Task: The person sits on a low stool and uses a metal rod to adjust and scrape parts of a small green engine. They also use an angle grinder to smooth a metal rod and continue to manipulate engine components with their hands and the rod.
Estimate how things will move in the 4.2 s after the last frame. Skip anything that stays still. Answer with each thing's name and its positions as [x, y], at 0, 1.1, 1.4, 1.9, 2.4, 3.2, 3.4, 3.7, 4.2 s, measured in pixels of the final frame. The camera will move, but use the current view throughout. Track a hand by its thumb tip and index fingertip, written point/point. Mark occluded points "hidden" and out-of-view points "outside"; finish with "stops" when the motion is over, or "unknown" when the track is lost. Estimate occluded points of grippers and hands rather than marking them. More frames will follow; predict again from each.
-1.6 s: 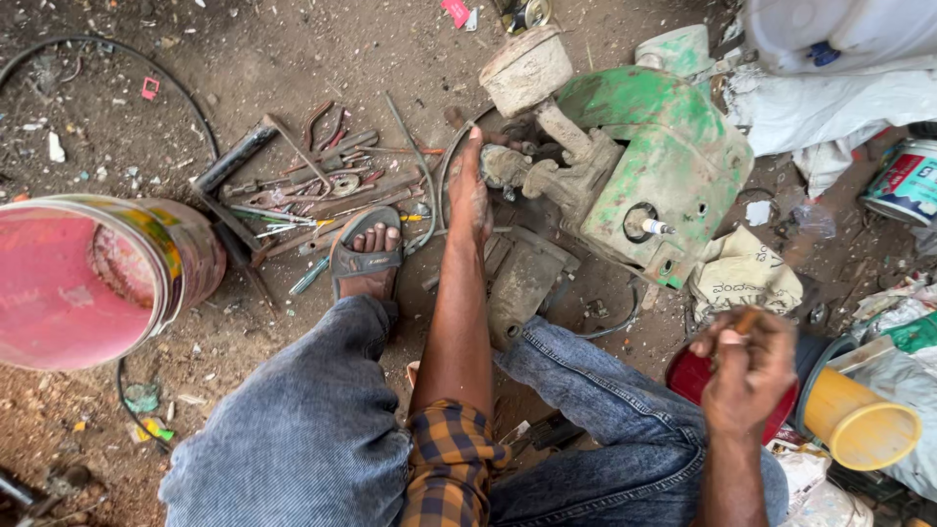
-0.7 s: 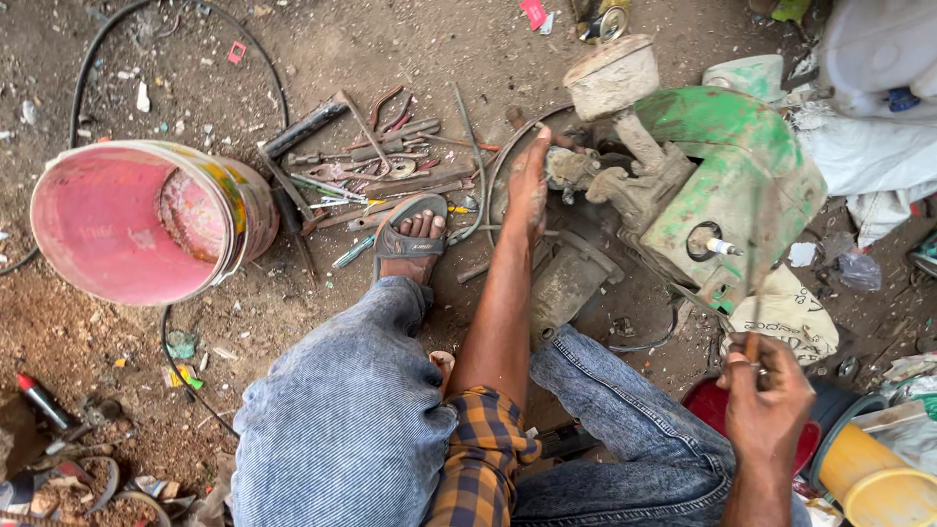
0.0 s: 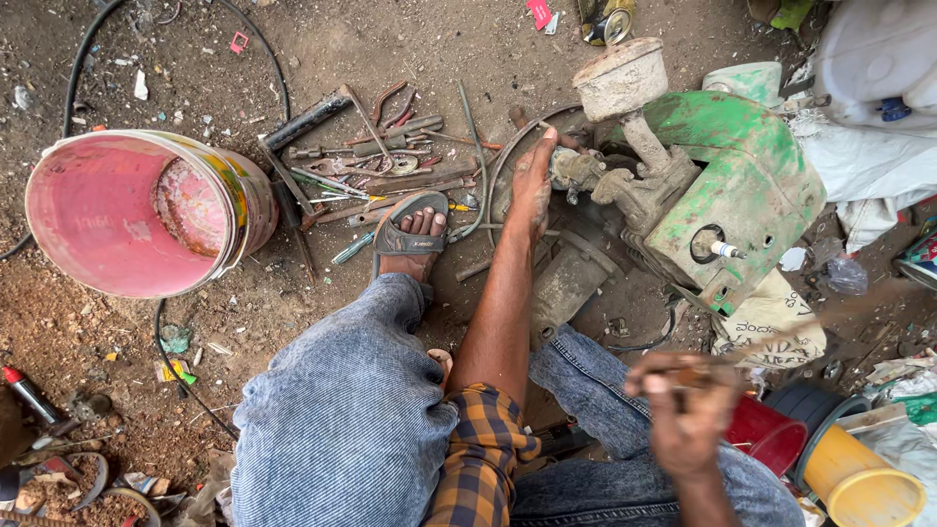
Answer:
long screwdriver with orange-brown handle: [783, 337] [648, 271] [662, 270] [766, 235] [775, 209] [756, 188] [751, 184] [740, 172] [722, 179]
left hand: [550, 133]/[574, 146] [554, 139]/[574, 151] [553, 146]/[568, 151] stops
right hand: [657, 373]/[683, 355] [631, 355]/[634, 332] [648, 361]/[661, 334] [861, 307]/[849, 269] [868, 244]/[831, 221] [827, 194]/[805, 184] [825, 187]/[804, 179] [796, 161]/[785, 160] [778, 187]/[778, 191]

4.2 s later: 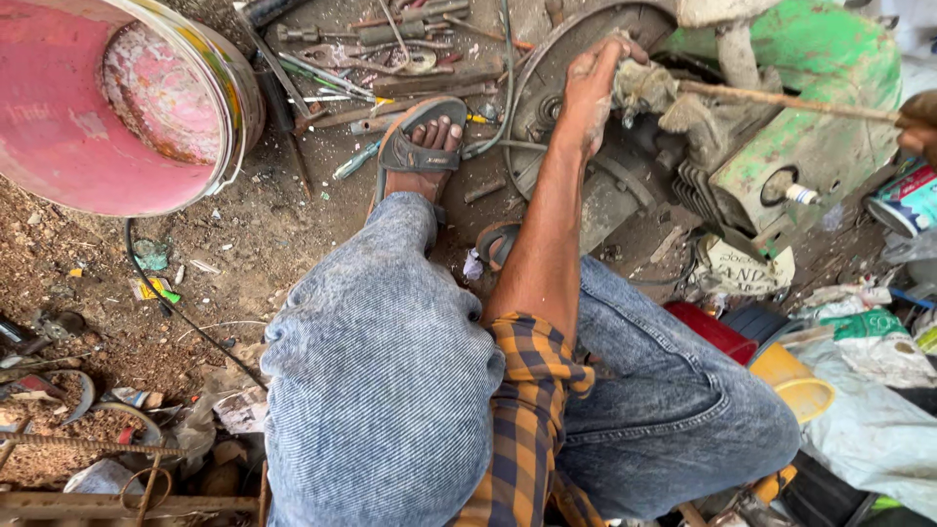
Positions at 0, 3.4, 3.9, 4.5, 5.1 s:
right hand: [891, 122]/[880, 126] [872, 153]/[883, 162] [909, 164]/[907, 168] [891, 149]/[901, 124] [870, 143]/[887, 135]

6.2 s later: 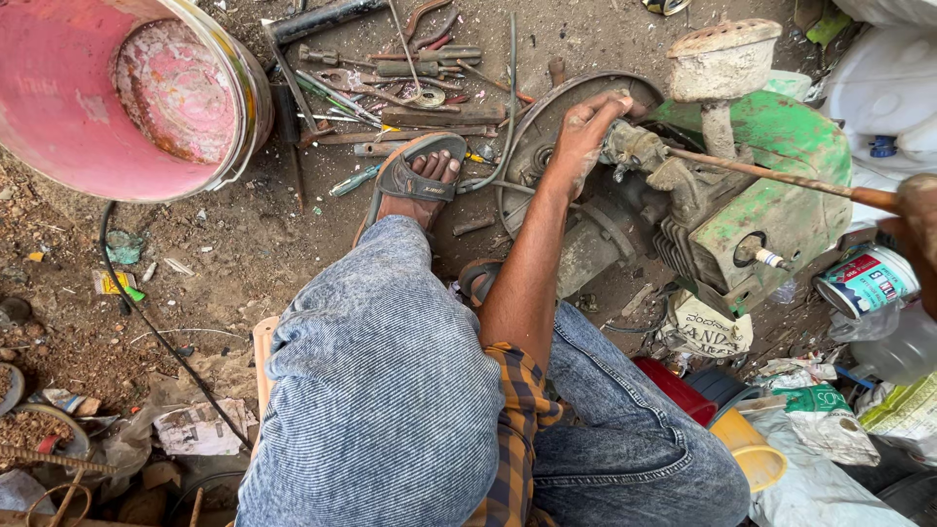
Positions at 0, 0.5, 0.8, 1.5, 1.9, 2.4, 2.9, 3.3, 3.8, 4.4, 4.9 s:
long screwdriver with orange-brown handle: [813, 184] [812, 186] [812, 195] [816, 198] [812, 197] [805, 203] [800, 191] stops
left hand: [624, 102]/[639, 111] [624, 103]/[638, 114] [623, 102]/[637, 115] [623, 101]/[636, 115] [625, 102]/[637, 115] [633, 104]/[643, 115] [650, 114]/[661, 137] [655, 115]/[665, 140] [653, 115]/[662, 142] [656, 119]/[666, 141] [661, 129]/[669, 142]
right hand: [869, 215]/[869, 220] [874, 221]/[876, 226] [872, 229]/[877, 234] [877, 234]/[884, 239] [874, 238]/[885, 242] [878, 244]/[892, 248] [880, 229]/[883, 233] [870, 239]/[881, 233] [881, 227]/[883, 245] [877, 231]/[880, 251] [885, 217]/[905, 220]

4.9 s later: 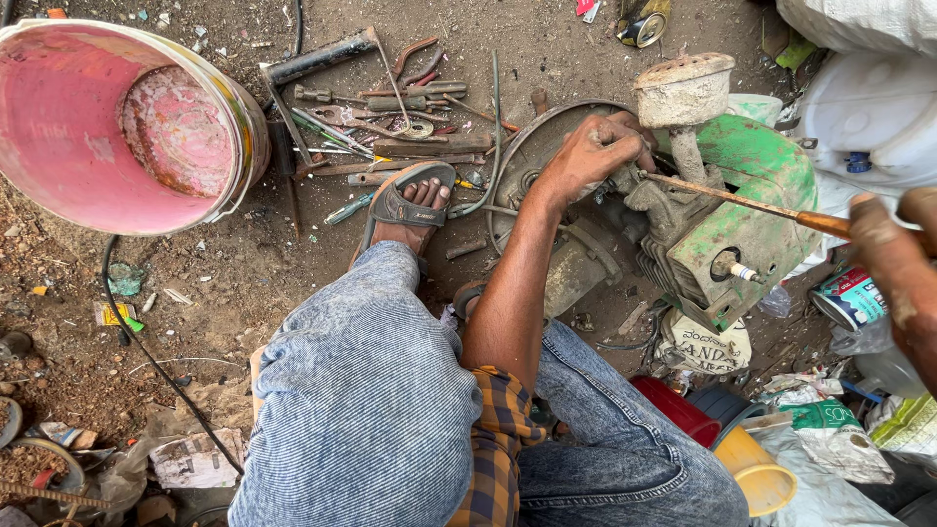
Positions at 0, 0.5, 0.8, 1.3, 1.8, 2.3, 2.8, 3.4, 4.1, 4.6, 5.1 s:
long screwdriver with orange-brown handle: [779, 211] [784, 205] [779, 207] [788, 204] [796, 205] [802, 206] [834, 205] [817, 309] [928, 318] [878, 456] [823, 422]
left hand: [641, 152]/[651, 163] [647, 155]/[650, 167] [647, 159]/[646, 168] [644, 171]/[642, 155] [644, 177]/[644, 166] [643, 176]/[646, 162] [646, 178]/[643, 167] [658, 166]/[650, 152] [535, 153]/[534, 145] [516, 188]/[515, 174] [550, 126]/[542, 105]
right hand: [857, 230]/[878, 232] [866, 220]/[860, 235] [876, 236]/[876, 217] [881, 227]/[877, 223] [888, 216]/[886, 217] [883, 213]/[885, 231] [893, 226]/[886, 244] [823, 413]/[807, 405] [787, 414]/[789, 407] [866, 485]/[878, 477] [918, 462]/[928, 455]

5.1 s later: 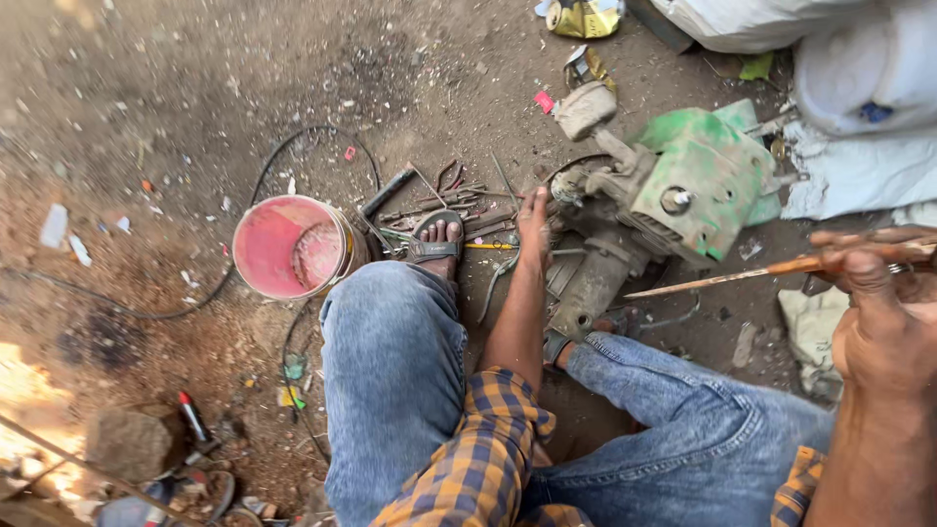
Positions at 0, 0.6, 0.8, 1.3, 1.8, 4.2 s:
long screwdriver with orange-brown handle: [769, 269] [670, 191] [661, 191] [659, 197] [649, 197] [661, 190]
left hand: [542, 192]/[541, 188] [572, 200]/[583, 196] [573, 204]/[582, 197] [575, 206]/[582, 199] [574, 206]/[582, 199] [572, 215]/[577, 205]
right hand: [856, 262]/[872, 257] [712, 181]/[724, 189] [708, 182]/[715, 192] [695, 193]/[712, 198] [675, 199]/[706, 191] [723, 179]/[716, 190]

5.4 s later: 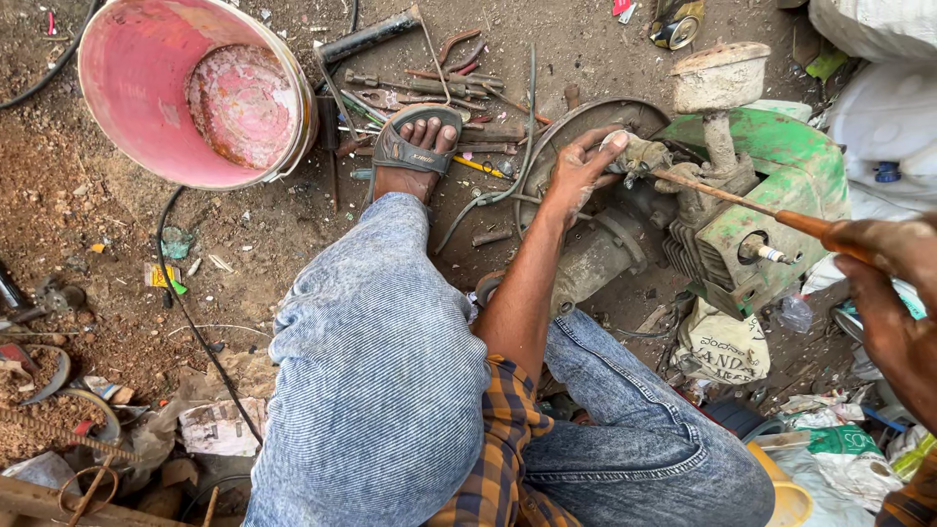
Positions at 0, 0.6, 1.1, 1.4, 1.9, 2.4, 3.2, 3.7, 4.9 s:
right hand: [833, 249]/[846, 233] [832, 253]/[857, 224] [821, 248]/[838, 223] [813, 246]/[824, 219] [802, 253]/[827, 236] [822, 239]/[832, 226] [796, 256]/[825, 233] [820, 248]/[852, 253] [810, 263]/[821, 233]

